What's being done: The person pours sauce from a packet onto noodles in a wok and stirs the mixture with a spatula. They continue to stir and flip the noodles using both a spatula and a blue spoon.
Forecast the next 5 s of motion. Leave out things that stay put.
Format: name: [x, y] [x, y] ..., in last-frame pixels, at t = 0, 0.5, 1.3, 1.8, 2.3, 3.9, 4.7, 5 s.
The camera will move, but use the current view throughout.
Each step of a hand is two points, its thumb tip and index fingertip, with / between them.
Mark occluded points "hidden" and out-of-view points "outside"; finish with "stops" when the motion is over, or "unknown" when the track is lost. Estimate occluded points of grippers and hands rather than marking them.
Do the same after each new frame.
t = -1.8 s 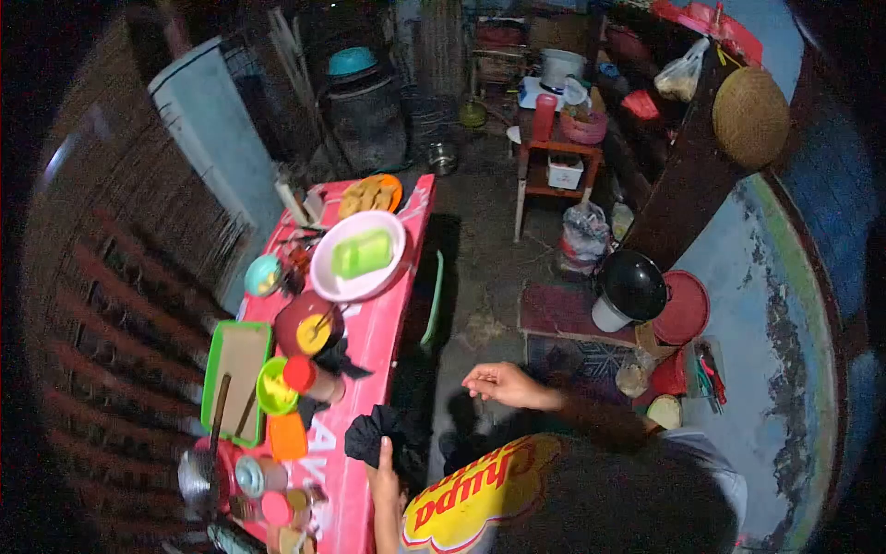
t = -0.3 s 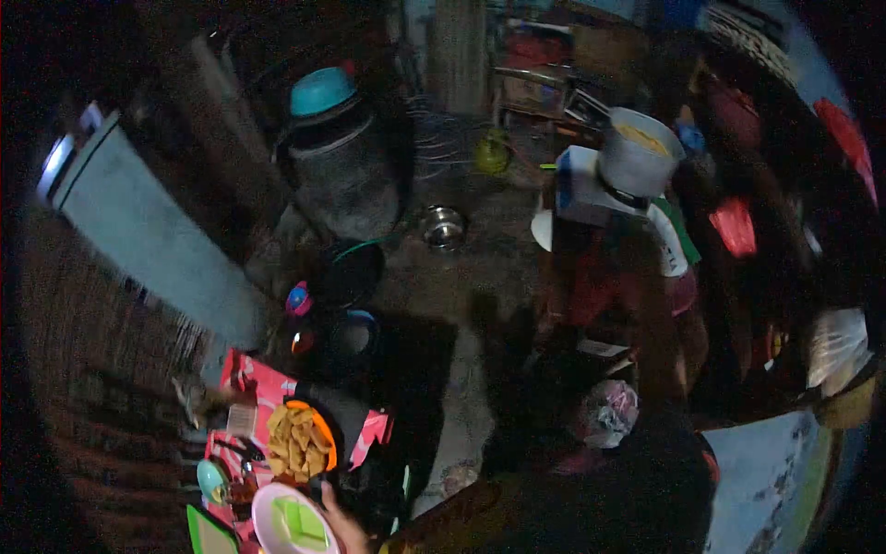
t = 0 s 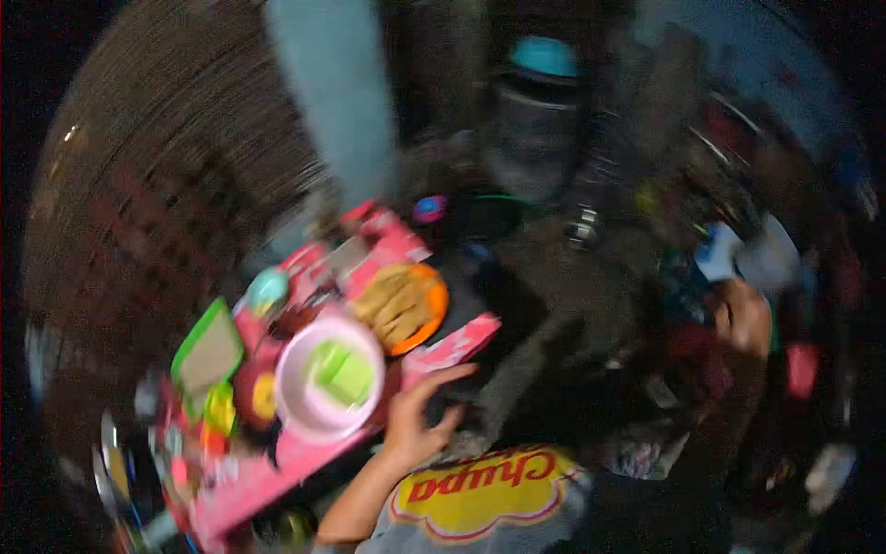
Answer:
black cloth: [446, 407] outside hidden outside hidden hidden hidden hidden
teal sauce packet: [687, 288] outside [135, 525] [87, 481] [91, 479] [85, 449] [90, 472] [88, 453]
left hand: [461, 409]/[464, 371] outside/[217, 548] unknown
right hand: [715, 297]/[717, 285] outside/[227, 553] [138, 528]/[139, 524] [93, 485]/[87, 475] [91, 479]/[83, 468] [86, 450]/[79, 440] [90, 473]/[85, 465] [88, 454]/[82, 445]

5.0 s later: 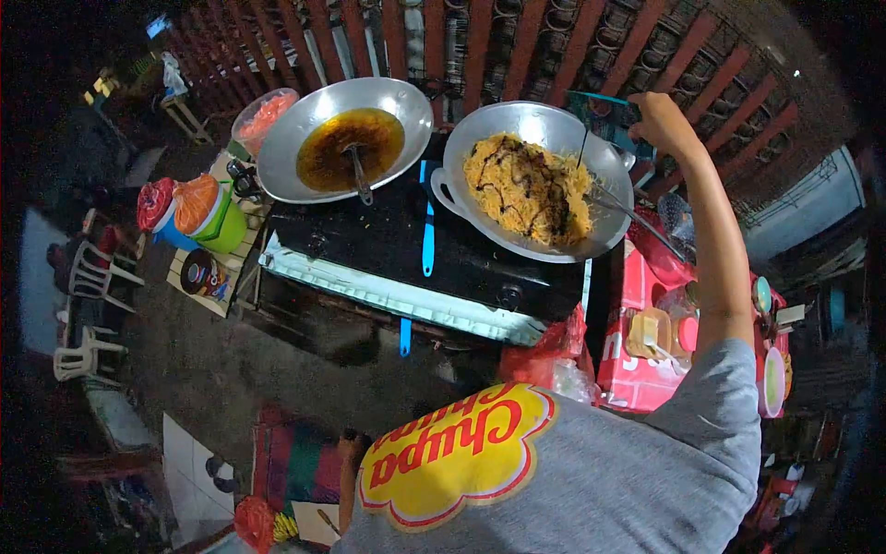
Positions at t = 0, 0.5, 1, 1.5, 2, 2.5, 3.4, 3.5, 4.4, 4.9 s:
black cloth: hidden hidden hidden [353, 386] [569, 433] [772, 508] [800, 470] [802, 460] [799, 435] [730, 501]
teal sauce packet: [606, 120] [548, 94] [594, 159] [612, 148] [770, 295] [755, 487] [791, 476] [793, 480] hidden hidden
left hand: [363, 433]/[353, 430] [371, 444]/[361, 442] [371, 441]/[362, 436] [360, 379]/[355, 369] [583, 415]/[579, 403] [768, 512]/[794, 493] [800, 471]/[804, 468] [803, 461]/[808, 457] [804, 432]/[800, 424] [736, 496]/[728, 492]
right hand: [638, 135]/[629, 107] [569, 102]/[567, 80] [611, 173]/[612, 147] [628, 165]/[624, 158] [774, 328]/[764, 285] [748, 496]/[748, 484] [787, 490]/[787, 488] [790, 498]/[791, 493] [811, 470]/[811, 472] [814, 393]/[812, 385]

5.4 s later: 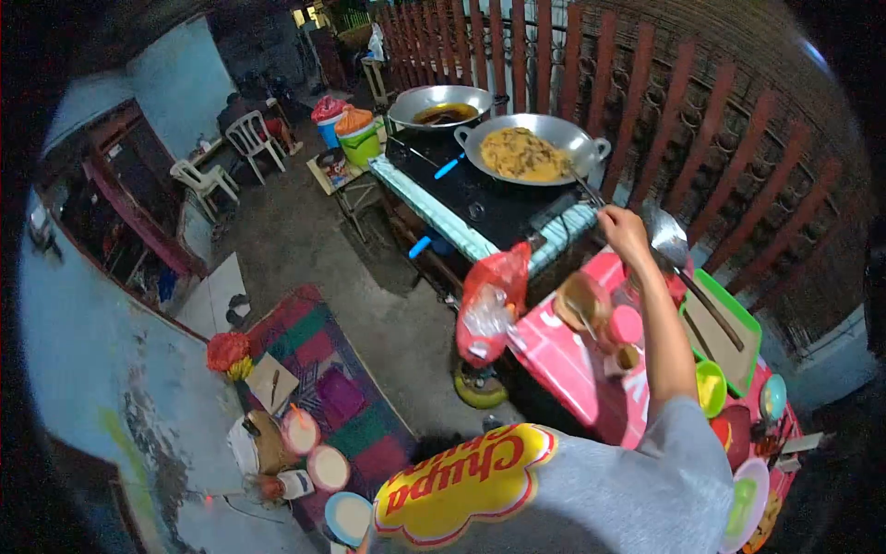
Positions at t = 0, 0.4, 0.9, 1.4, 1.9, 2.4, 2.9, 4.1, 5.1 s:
black cloth: [425, 441] [353, 354] [336, 213] [431, 132] [457, 134] stops
long metal spatula: [591, 193] [591, 187] [598, 161] [616, 181] [615, 197] [607, 195] [597, 165] [604, 195] [600, 155]
yellow noodles: [523, 154] [523, 154] [523, 154] [529, 169] [530, 174] [523, 165] [510, 143] [519, 160] [507, 138]
left hand: [428, 452]/[431, 453] [350, 345]/[357, 356] [337, 209]/[341, 212] [432, 120]/[439, 140] [461, 132]/[454, 137] [464, 136]/[466, 147] [459, 124]/[467, 139] stops
right hand: [602, 215]/[601, 215] [571, 167]/[576, 168] [555, 129]/[560, 132] [586, 151]/[592, 151] [590, 163]/[597, 161] [573, 150]/[577, 150] [550, 120]/[555, 118] [567, 146]/[571, 146] [550, 110]/[554, 109]

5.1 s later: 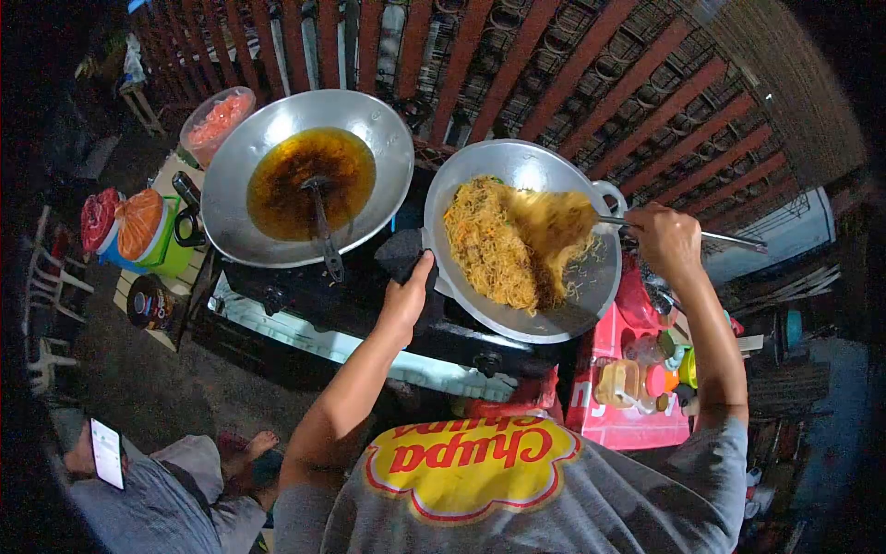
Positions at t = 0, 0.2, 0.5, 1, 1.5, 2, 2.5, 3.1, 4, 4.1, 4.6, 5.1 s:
long metal spatula: [623, 222] [631, 243] [588, 270] [623, 225] [589, 242] [625, 203] [608, 222] [568, 214] [595, 226] [607, 216] [598, 238] [619, 220]
right hand: [637, 229]/[637, 219] [634, 242]/[636, 237] [564, 260]/[566, 250] [639, 236]/[634, 228] [569, 241]/[571, 234] [632, 210]/[636, 206] [602, 227]/[603, 220] [553, 219]/[553, 215] [577, 228]/[577, 222] [599, 222]/[599, 215] [595, 240]/[597, 233] [622, 225]/[623, 220]

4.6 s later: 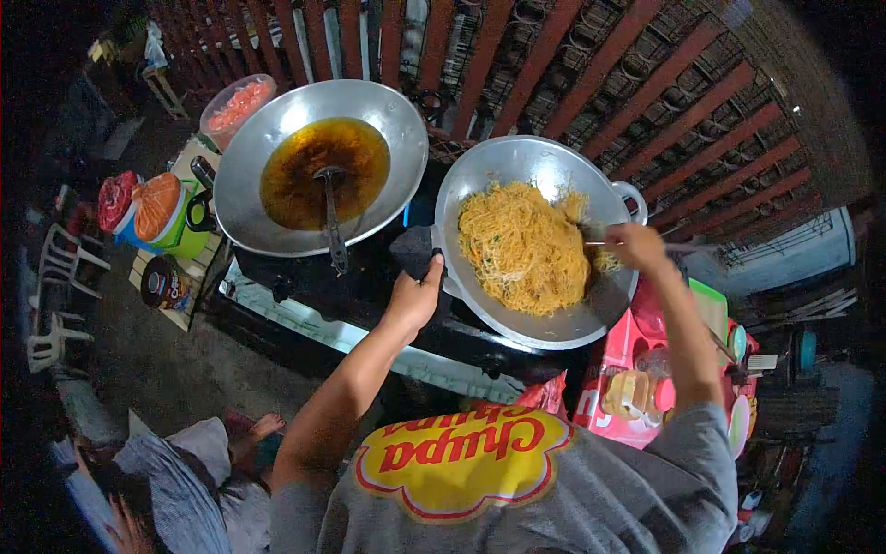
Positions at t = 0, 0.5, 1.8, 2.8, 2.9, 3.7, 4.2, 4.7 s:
black cloth: [415, 252] [415, 251] [418, 256] [421, 259] [422, 261] [426, 262] stops
long metal spatula: [615, 244] [637, 226] [647, 236] [644, 237] [645, 235] [625, 274] [644, 240] [580, 278]
yellow noodles: [525, 248] [531, 246] [525, 244] [528, 236] [528, 238] [535, 228] [537, 235] [534, 220]
left hand: [441, 257]/[436, 258] [439, 258]/[435, 259] [444, 263]/[439, 262] [448, 266]/[440, 265] [446, 269]/[442, 268] [455, 278]/[452, 276] stops
right hand: [612, 245]/[614, 238] [639, 232]/[641, 226] [648, 238]/[653, 234] [653, 243]/[654, 241] [656, 235]/[656, 235] [617, 272]/[618, 266] [653, 251]/[651, 246] [572, 279]/[572, 266]

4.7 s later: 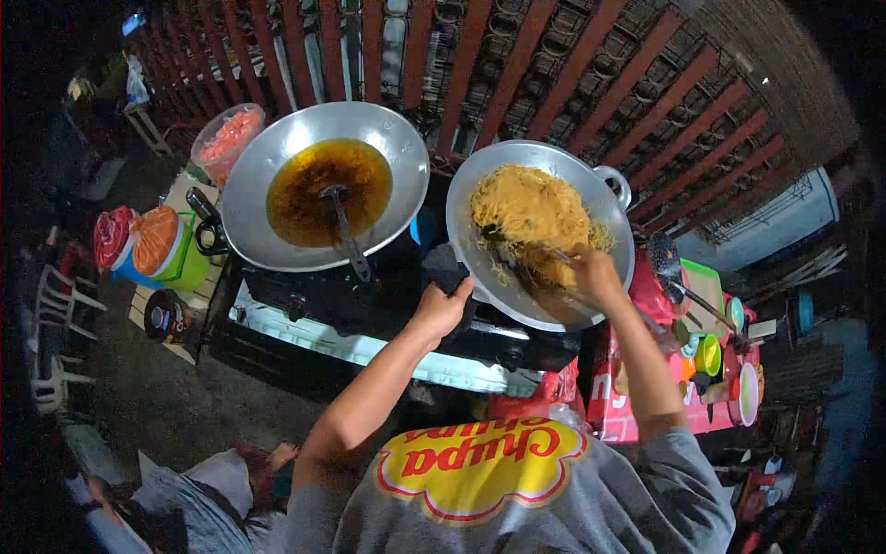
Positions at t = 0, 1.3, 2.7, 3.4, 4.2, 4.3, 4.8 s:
long metal spatula: [581, 265] [580, 252] [630, 234] [591, 255] [639, 225] [644, 228] [618, 253]
right hand: [575, 267]/[573, 255] [576, 253]/[574, 244] [634, 241]/[629, 232] [582, 251]/[585, 247] [649, 228]/[653, 228] [650, 229]/[653, 229] [599, 249]/[603, 243]

